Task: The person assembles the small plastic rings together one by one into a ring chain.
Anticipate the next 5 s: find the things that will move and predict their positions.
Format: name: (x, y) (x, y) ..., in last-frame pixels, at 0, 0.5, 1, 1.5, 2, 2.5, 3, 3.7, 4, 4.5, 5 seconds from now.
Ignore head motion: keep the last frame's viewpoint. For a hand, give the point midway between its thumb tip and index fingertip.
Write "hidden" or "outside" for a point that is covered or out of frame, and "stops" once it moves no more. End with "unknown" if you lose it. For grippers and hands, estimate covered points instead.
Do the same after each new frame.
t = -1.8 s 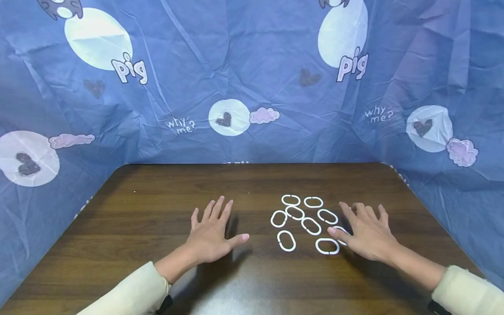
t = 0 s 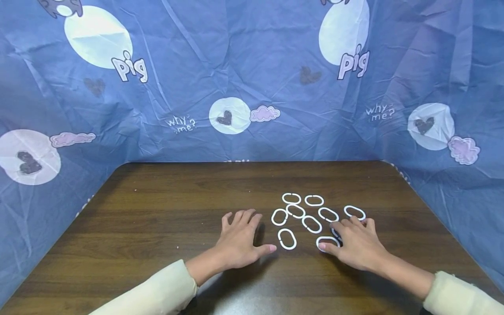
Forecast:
left hand: (265, 226) (276, 228) (285, 232) (290, 232) (287, 237) (286, 237) (284, 236) (288, 235) (291, 235) (290, 234) (288, 240)
right hand: (318, 230) (317, 234) (316, 236) (315, 239) (317, 241) stops

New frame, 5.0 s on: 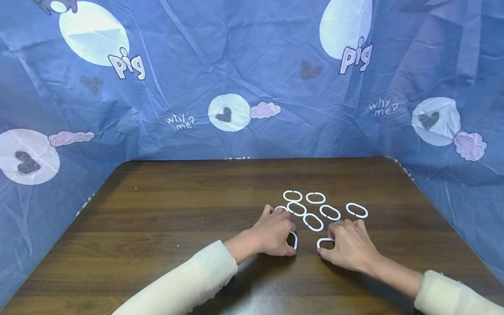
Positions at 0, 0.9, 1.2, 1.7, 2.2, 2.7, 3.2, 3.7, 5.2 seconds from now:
white plastic ring: (293, 240) (286, 236) (287, 235) (285, 231) (282, 223) (282, 214) (282, 210) (283, 208) (289, 207)
white plastic ring: (326, 244) (322, 239) (321, 238) (317, 236) (311, 229) (307, 214) (300, 210) (297, 209) (296, 205)
left hand: (289, 238) (286, 234) (288, 232) (285, 226) (281, 218) (278, 209) (278, 205) (277, 203) (283, 204)
right hand: (320, 240) (311, 230) (309, 227) (307, 225) (305, 219) (301, 209) (296, 209) stops

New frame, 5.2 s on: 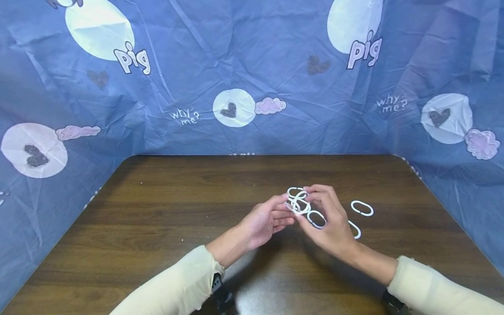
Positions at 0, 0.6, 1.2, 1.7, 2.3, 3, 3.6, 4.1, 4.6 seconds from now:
white plastic ring: (293, 204) (292, 212) (287, 217) (279, 213) (271, 208) (265, 208) stops
white plastic ring: (301, 202) (299, 199) (295, 201) (287, 198) (272, 194) (264, 195) stops
left hand: (287, 201) (284, 205) (286, 207) (276, 198) (262, 194) (255, 194) stops
right hand: (297, 206) (296, 202) (292, 203) (292, 206) (313, 202) (331, 213) (337, 225) stops

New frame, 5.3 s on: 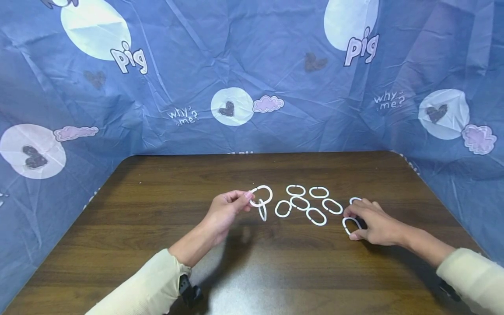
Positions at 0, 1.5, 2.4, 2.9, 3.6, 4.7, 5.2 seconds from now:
white plastic ring: (262, 210) (262, 208) (266, 211) (267, 211) (270, 214) (284, 219) (283, 225)
white plastic ring: (261, 196) (262, 195) (265, 197) (266, 198) (269, 201) (276, 210) (277, 211)
white plastic ring: (352, 227) (354, 227) (339, 206) (332, 199) (307, 193) (283, 198) (280, 202)
left hand: (251, 194) (251, 194) (256, 195) (257, 196) (260, 197) (266, 203) (267, 205)
right hand: (339, 225) (340, 224) (327, 205) (320, 197) (296, 191) (273, 197) (272, 202)

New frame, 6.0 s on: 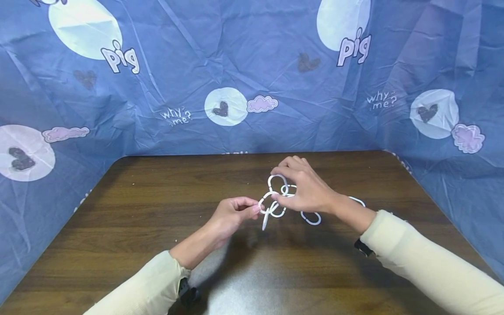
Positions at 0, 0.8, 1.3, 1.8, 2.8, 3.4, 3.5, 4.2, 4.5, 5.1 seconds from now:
white plastic ring: (266, 220) (273, 215) (267, 223) (269, 219) (264, 218) (262, 215) (258, 216) (256, 223) (262, 215) (258, 221)
white plastic ring: (269, 203) (272, 206) (267, 210) (265, 211) (261, 206) stops
white plastic ring: (278, 185) (272, 189) (268, 193) (266, 192) (259, 191) stops
left hand: (259, 205) (255, 197) (259, 199) (260, 200) (249, 192) stops
right hand: (269, 185) (263, 190) (258, 194) (259, 194) (276, 181) (327, 189) (332, 190) (343, 202) stops

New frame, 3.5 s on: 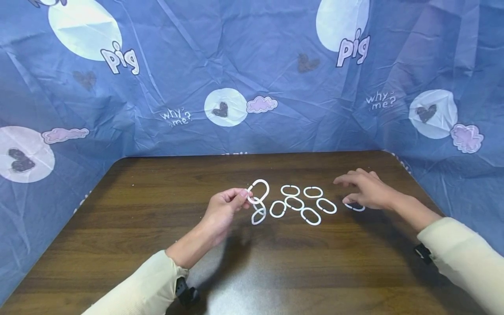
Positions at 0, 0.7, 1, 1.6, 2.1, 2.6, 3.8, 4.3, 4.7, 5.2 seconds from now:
white plastic ring: (258, 216) (256, 223) (262, 216) (258, 221) (260, 219) (260, 218) (261, 225) (264, 225) (268, 222) (269, 223)
white plastic ring: (259, 206) (258, 209) (261, 207) (258, 208) (258, 207) (259, 208) (261, 210) (264, 211) (268, 211) (269, 211)
white plastic ring: (257, 192) (258, 193) (259, 193) (258, 193) (258, 192) (259, 193) (261, 194) (264, 196) (268, 198) (268, 198)
white plastic ring: (354, 204) (354, 204) (354, 204) (356, 206) (357, 206) (355, 206) (336, 183) (319, 179) (299, 177) (280, 181)
left hand: (248, 193) (247, 194) (249, 194) (247, 194) (247, 194) (248, 194) (251, 195) (254, 195) (257, 196) (258, 196)
right hand: (332, 190) (343, 202) (342, 204) (344, 203) (344, 205) (341, 202) (325, 182) (308, 179) (289, 178) (270, 183)

